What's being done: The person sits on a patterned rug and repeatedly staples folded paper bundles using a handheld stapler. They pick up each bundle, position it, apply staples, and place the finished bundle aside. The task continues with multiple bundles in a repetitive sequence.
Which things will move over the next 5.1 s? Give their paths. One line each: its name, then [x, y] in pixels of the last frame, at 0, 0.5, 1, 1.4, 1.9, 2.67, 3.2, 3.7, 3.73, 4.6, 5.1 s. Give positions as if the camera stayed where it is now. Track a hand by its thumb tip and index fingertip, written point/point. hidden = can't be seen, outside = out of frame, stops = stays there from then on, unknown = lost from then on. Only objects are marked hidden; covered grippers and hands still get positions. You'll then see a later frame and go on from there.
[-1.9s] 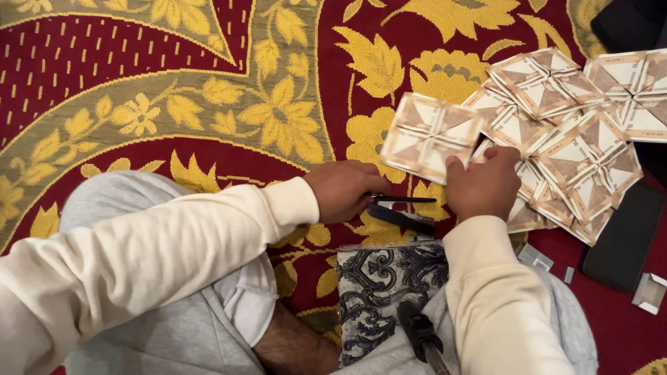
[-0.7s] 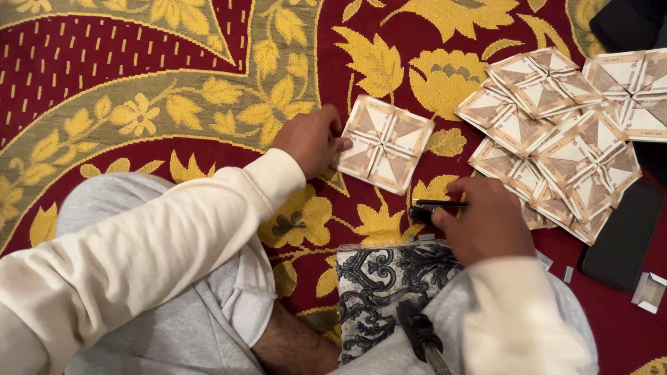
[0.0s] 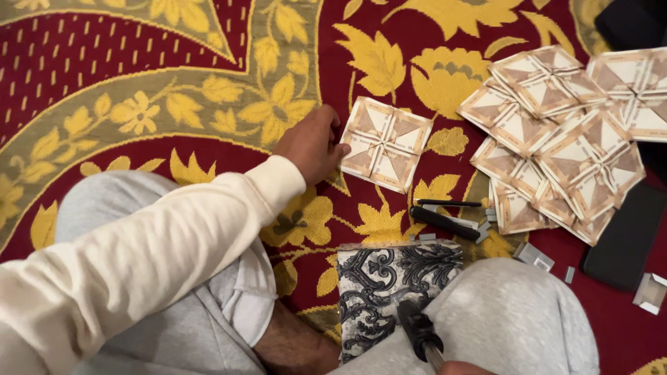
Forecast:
brown folded banknote square: [385, 144] [384, 144] [384, 141] [399, 149] [396, 165] [386, 180] [380, 181] [380, 181] [380, 181] [381, 179] [385, 159]
black stapler: [446, 217] [446, 217] [426, 208] [474, 187] [499, 204] [499, 204] [499, 204] [499, 204] [499, 204] [473, 187] [419, 160]
left hand: [348, 149]/[331, 128] [348, 153]/[330, 129] [344, 170]/[340, 125] [359, 153]/[348, 144] [351, 168]/[347, 158] [370, 155]/[358, 167] [354, 174]/[362, 164] [361, 154]/[358, 154] [362, 154]/[358, 154] [363, 146]/[362, 152] [360, 131]/[363, 139]
right hand: [422, 348]/[402, 354] [411, 312]/[395, 291] [414, 225]/[437, 193] [474, 189]/[501, 173] [391, 204]/[411, 172] [396, 149]/[416, 144] [378, 150]/[386, 146] [378, 151]/[383, 147] [377, 151]/[382, 147] [462, 210]/[492, 173] [446, 148]/[422, 152]

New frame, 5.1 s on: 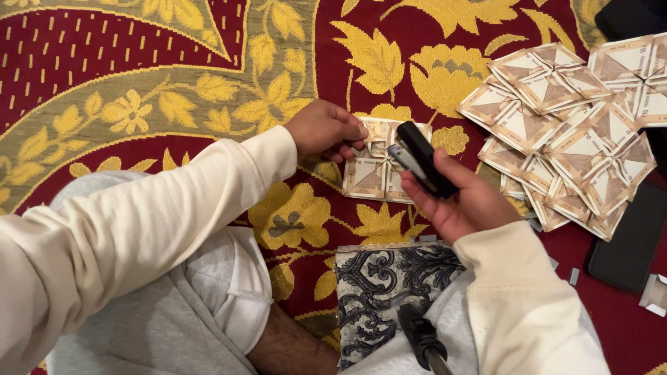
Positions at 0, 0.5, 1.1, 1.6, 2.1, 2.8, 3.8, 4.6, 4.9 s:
brown folded banknote square: [387, 159] [388, 161] [389, 172] [373, 166] [374, 164] [381, 172] [382, 174] stops
black stapler: [421, 159] [395, 159] [379, 149] [441, 135] [425, 114] [411, 116] [403, 125] [389, 163] [380, 154]
left hand: [362, 131]/[365, 139] [365, 133]/[366, 140] [365, 137]/[369, 142] [327, 129]/[329, 155] [374, 134]/[352, 144] [359, 162]/[360, 154] [369, 136]/[368, 146] [373, 133]/[367, 145] [368, 139]/[372, 146]
right hand: [448, 148]/[423, 153] [398, 150]/[392, 184] [377, 145]/[384, 183] [411, 148]/[422, 155] [393, 133]/[411, 139] [390, 131]/[406, 125] [380, 145]/[395, 142] [394, 139]/[385, 182] [383, 139]/[385, 181]

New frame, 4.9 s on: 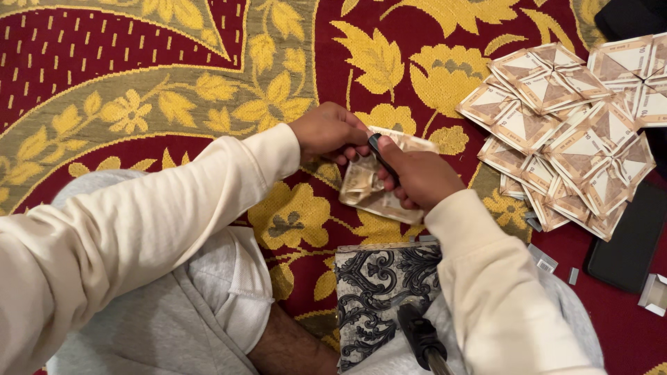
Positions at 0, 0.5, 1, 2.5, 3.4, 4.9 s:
brown folded banknote square: [387, 175] [378, 162] [377, 162] [384, 174] [384, 176] [374, 153]
black stapler: [381, 154] [446, 134] [425, 112] [399, 128] [379, 156] [405, 107]
left hand: [369, 139]/[373, 145] [349, 159]/[353, 166] [374, 135]/[354, 151] [364, 142]/[366, 150] [363, 140]/[369, 144] [361, 125]/[343, 129]
right hand: [384, 139]/[386, 180] [416, 145]/[420, 162] [397, 132]/[414, 145] [376, 150]/[389, 139] [377, 139]/[382, 177] [389, 125]/[413, 125]

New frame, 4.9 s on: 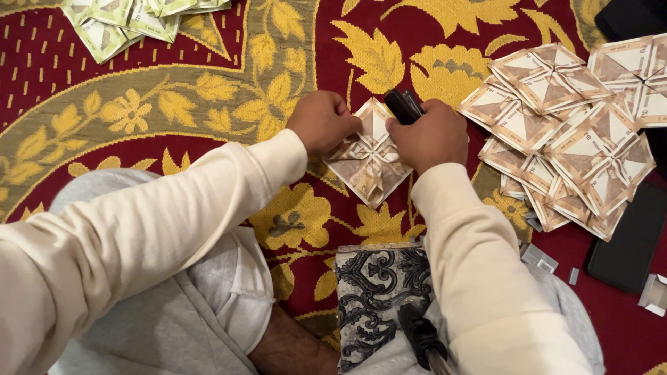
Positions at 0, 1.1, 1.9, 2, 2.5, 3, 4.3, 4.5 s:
brown folded banknote square: [373, 153] [379, 175] [376, 179] [376, 178] [379, 182] [334, 148] [201, 137] [201, 137]
brown folded banknote square: [504, 108] [504, 108] [504, 108] [504, 108] [504, 108] [504, 108] [370, 184] [369, 184]
black stapler: [403, 107] [398, 119] [392, 122] [410, 115] [381, 165] [436, 122] [464, 136] [425, 137]
left hand: [360, 126]/[342, 129] [365, 150]/[361, 152] [363, 139]/[364, 149] [363, 139]/[364, 149] [362, 139]/[364, 148] [297, 113]/[298, 121] [342, 170]/[327, 163] [343, 171]/[328, 158]
right hand: [388, 125]/[411, 125] [384, 138]/[399, 133] [373, 136]/[391, 138] [385, 123]/[398, 148] [376, 139]/[375, 178] [417, 133]/[425, 165] [435, 158]/[460, 164] [405, 156]/[424, 162]

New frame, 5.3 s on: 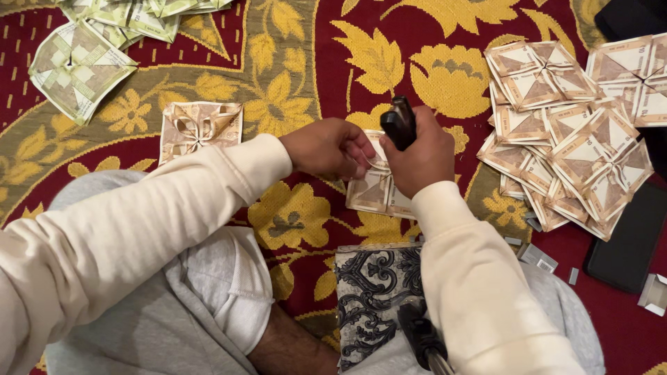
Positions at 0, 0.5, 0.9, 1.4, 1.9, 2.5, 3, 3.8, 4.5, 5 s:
black stapler: [399, 123] [417, 122] [407, 125] [398, 170] [381, 160] [441, 137] [422, 123] [394, 113] [401, 125] [393, 128]
left hand: [362, 168]/[369, 159] [367, 148]/[365, 153] [365, 141]/[366, 149] [367, 139]/[370, 147] [362, 139]/[366, 147] [339, 162]/[348, 169] [378, 137]/[356, 155] [357, 154]/[366, 148] [361, 148]/[358, 152] [360, 141]/[362, 146]
right hand: [381, 137]/[404, 123] [385, 141]/[404, 139] [378, 150]/[398, 141] [396, 150]/[394, 187] [379, 142]/[381, 176] [422, 154]/[425, 164] [403, 138]/[424, 141] [378, 126]/[396, 106] [379, 138]/[390, 135] [373, 146]/[388, 140]

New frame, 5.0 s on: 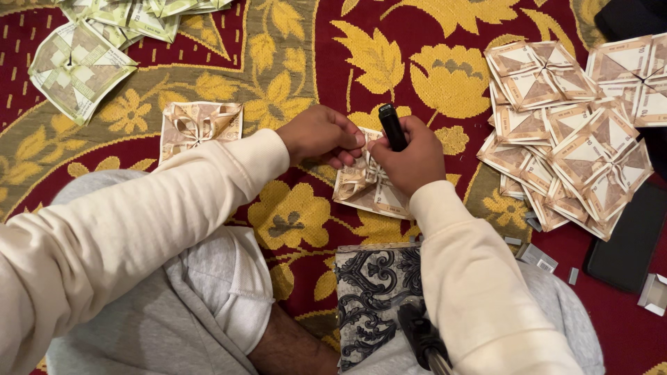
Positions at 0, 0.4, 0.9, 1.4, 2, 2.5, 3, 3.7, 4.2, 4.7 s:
brown folded banknote square: [378, 175] [379, 172] [377, 176] [374, 162] [374, 161] [375, 165] [378, 173] [376, 176] [376, 177] [373, 172]
black stapler: [392, 127] [396, 167] [375, 153] [429, 134] [420, 117] [412, 108] [414, 117] [392, 128] [387, 165] [405, 161]
left hand: [359, 140]/[361, 145] [359, 137]/[362, 144] [358, 133]/[361, 143] [328, 149]/[332, 159] [365, 131]/[347, 142] [361, 142]/[362, 139] [361, 145]/[359, 152] [363, 136]/[364, 146] [362, 137]/[365, 145] [352, 137]/[354, 147]
right hand: [372, 144]/[387, 139] [396, 136]/[389, 175] [369, 139]/[376, 172] [411, 151]/[421, 161] [394, 132]/[404, 142] [386, 126]/[407, 119] [384, 132]/[393, 128] [371, 141]/[390, 138] [386, 140]/[381, 178] [403, 127]/[391, 166]

